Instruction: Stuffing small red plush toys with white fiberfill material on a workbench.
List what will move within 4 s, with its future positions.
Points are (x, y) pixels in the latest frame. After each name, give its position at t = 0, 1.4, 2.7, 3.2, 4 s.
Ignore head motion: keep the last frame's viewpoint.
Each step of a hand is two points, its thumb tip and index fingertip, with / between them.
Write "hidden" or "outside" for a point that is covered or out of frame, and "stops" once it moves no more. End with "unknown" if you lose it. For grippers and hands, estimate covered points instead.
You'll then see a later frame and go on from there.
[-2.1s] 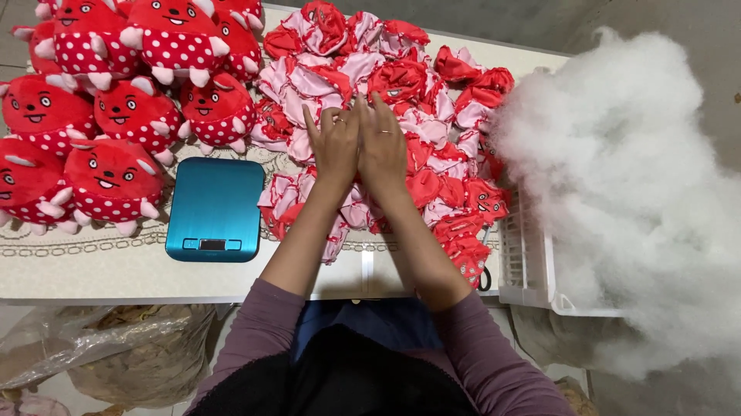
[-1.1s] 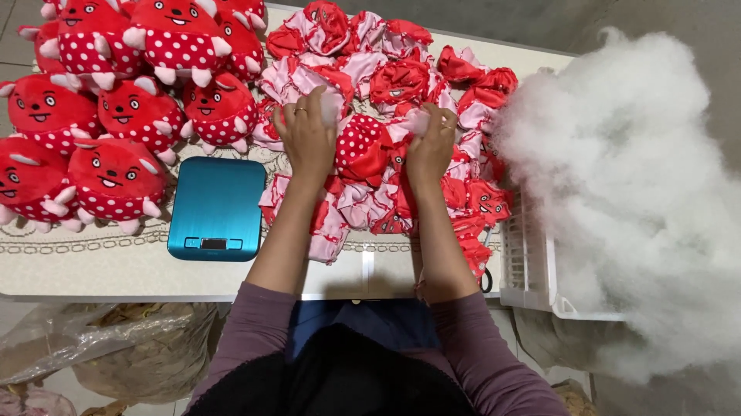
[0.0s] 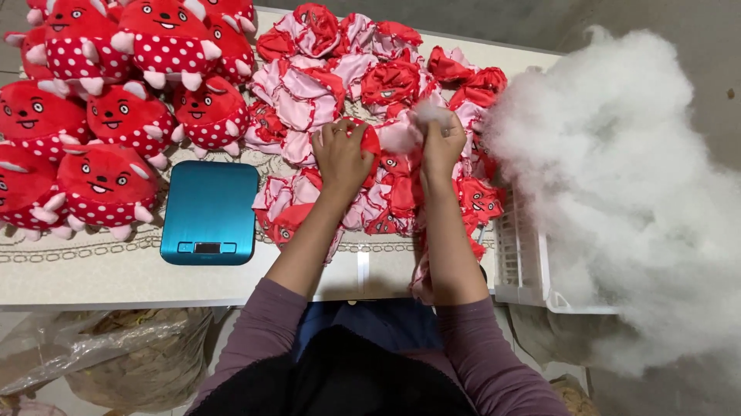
red polka-dot plush toy shell: (364, 148) (348, 123) (338, 127) (351, 137) (344, 128)
small white fiberfill tuft: (426, 117) hidden (396, 136) stops
left hand: (364, 152)/(363, 127) (352, 137)/(355, 123) (333, 124)/(335, 106) (349, 138)/(351, 110) (335, 128)/(340, 104)
right hand: (426, 124)/(428, 112) (364, 134)/(369, 121) (340, 137)/(336, 129) (358, 133)/(348, 103) (349, 147)/(357, 125)

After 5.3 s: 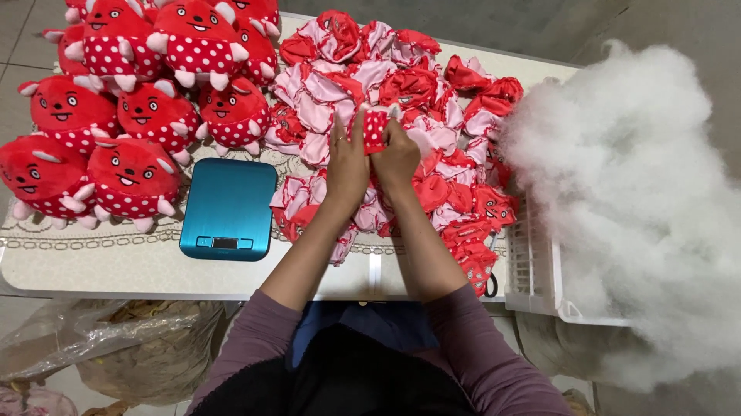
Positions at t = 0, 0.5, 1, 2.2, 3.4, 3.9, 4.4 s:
red polka-dot plush toy shell: (373, 129) (360, 119) (363, 109) (360, 151) (362, 135) (358, 145) (361, 151)
left hand: (362, 153)/(362, 108) (352, 155)/(337, 103) (372, 143)/(358, 106) (353, 133)/(354, 126) (359, 139)/(361, 127) (347, 152)/(354, 141) (337, 160)/(351, 148)
right hand: (369, 131)/(382, 142) (358, 149)/(351, 132) (370, 141)/(364, 125) (354, 146)/(357, 128) (368, 146)/(366, 130) (365, 157)/(356, 148) (363, 177)/(354, 158)

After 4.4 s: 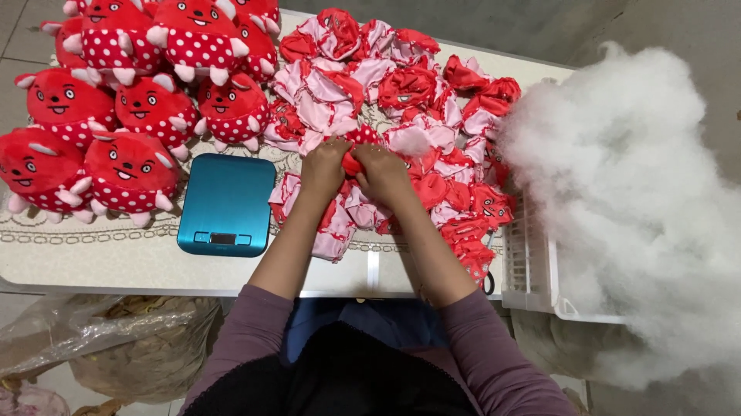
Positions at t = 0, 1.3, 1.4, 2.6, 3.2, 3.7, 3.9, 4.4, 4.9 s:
red polka-dot plush toy shell: (359, 148) (364, 142) (365, 143) (366, 129) (367, 131) (370, 122) (366, 131) (364, 132) (373, 131)
small white fiberfill tuft: (409, 140) (380, 140) (378, 141) (362, 133) (378, 129) (378, 127) (374, 127) (371, 120) hidden
left hand: (335, 157)/(349, 145) (357, 145)/(357, 129) (361, 145)/(357, 129) (348, 121)/(350, 100) (369, 130)/(374, 103) (367, 135)/(367, 122) (360, 128)/(360, 116) (361, 126)/(356, 102) (372, 132)/(376, 106)
right hand: (361, 173)/(352, 155) (381, 144)/(376, 134) (384, 141)/(375, 136) (357, 140)/(359, 133) (370, 131)/(375, 118) (374, 128)/(383, 118) (370, 132)/(377, 120) (367, 127)/(370, 113) (373, 130)/(375, 109)

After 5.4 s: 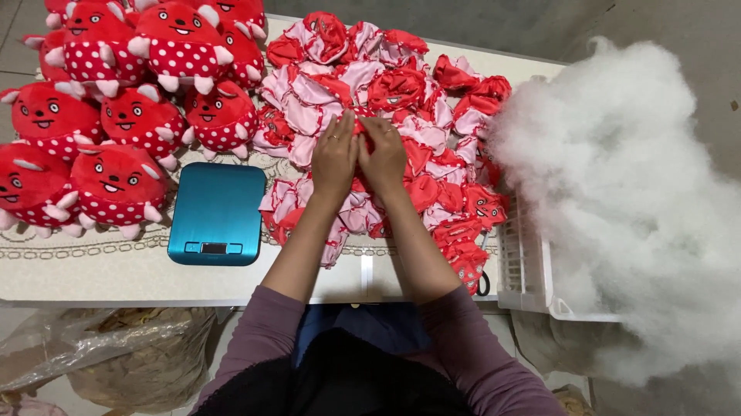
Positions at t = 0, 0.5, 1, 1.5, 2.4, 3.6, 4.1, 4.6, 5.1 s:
red polka-dot plush toy shell: (360, 136) (363, 136) (362, 128) (331, 120) (357, 138) (352, 133) (350, 136) (359, 135) (359, 136)
left hand: (355, 137)/(355, 115) (359, 141)/(361, 118) (359, 134)/(346, 107) (332, 116)/(308, 94) (345, 133)/(355, 112) (343, 135)/(350, 138) (333, 135)/(341, 126) (366, 149)/(361, 146) (378, 166)/(374, 152)
right hand: (362, 139)/(358, 122) (362, 139)/(360, 122) (376, 127)/(379, 118) (340, 157)/(335, 139) (370, 144)/(358, 130) (361, 144)/(361, 155) (348, 149)/(355, 160) (361, 142)/(371, 136) (368, 143)/(367, 145)

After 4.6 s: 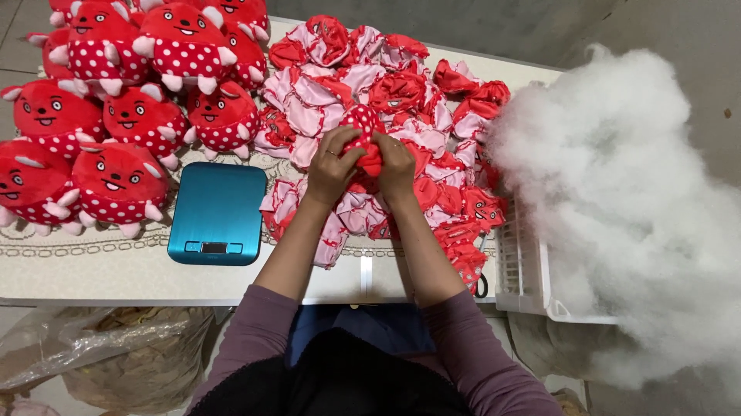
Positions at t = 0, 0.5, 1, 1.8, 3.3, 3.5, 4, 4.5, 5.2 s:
red polka-dot plush toy shell: (361, 139) (362, 139) (352, 145) (358, 142) (357, 151) (354, 152) (352, 154) (356, 158) (351, 162)
left hand: (369, 152)/(363, 150) (381, 169)/(376, 155) (358, 141)/(346, 142) (351, 140)/(356, 138) (358, 146)/(352, 153) (350, 150)/(347, 150) (339, 173)/(350, 150) (360, 193)/(347, 160) (468, 166)/(484, 119)
right hand: (363, 146)/(373, 139) (370, 146)/(370, 148) (359, 151)/(355, 149) (361, 147)/(363, 143) (370, 154)/(362, 140) (368, 168)/(353, 140) (366, 178)/(347, 155) (375, 188)/(350, 159) (479, 164)/(481, 151)

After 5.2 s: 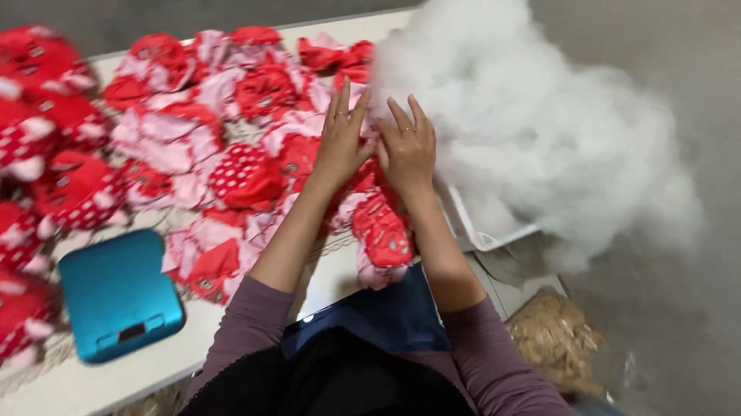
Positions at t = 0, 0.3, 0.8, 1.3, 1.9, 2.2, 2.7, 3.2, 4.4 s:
large white fiberfill clump: hidden hidden (424, 114) (427, 131) (429, 135) (424, 133) (399, 128) (395, 132) (391, 136)
left hand: (372, 140)/(368, 89) (403, 139)/(425, 97) (422, 161)/(432, 123) (432, 164)/(437, 163) (431, 158)/(445, 153) (425, 151)/(432, 156) (391, 148)/(387, 157) (408, 158)/(401, 168) (359, 145)/(364, 155)
right hand: (379, 135)/(376, 122) (414, 138)/(417, 113) (427, 159)/(438, 140) (440, 123)/(472, 83) (428, 175)/(437, 172) (429, 130)/(433, 102) (430, 144)/(454, 119) (413, 123)/(421, 95) (443, 124)/(454, 98)

